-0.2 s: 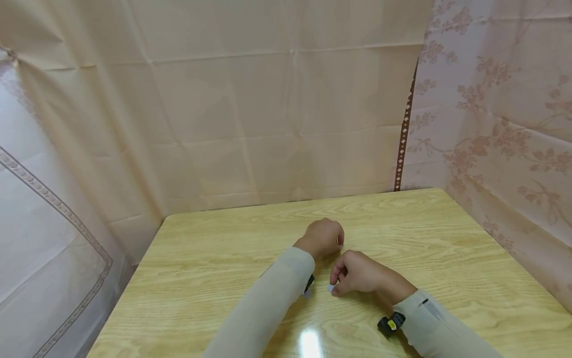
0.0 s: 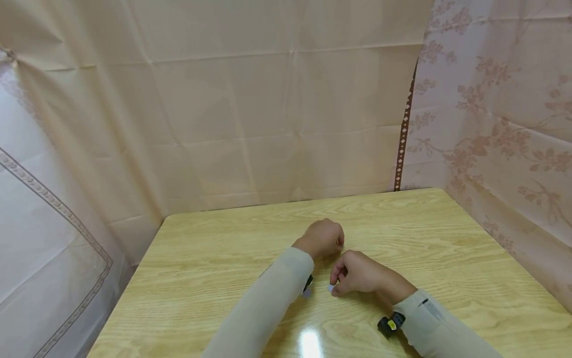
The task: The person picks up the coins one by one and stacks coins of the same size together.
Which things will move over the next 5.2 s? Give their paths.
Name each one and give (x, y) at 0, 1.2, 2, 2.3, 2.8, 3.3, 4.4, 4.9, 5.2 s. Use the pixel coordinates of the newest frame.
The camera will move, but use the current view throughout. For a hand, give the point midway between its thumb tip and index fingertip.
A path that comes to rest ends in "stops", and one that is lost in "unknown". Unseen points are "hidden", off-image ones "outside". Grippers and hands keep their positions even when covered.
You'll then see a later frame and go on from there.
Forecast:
small silver coin: (342, 247) (339, 241) (338, 244) (335, 246) (332, 256) (329, 266) (326, 282) (328, 286) (329, 287)
left hand: (340, 247) (339, 242) (339, 245) (337, 248) (333, 256) (331, 267) (328, 284) (329, 288) (329, 289)

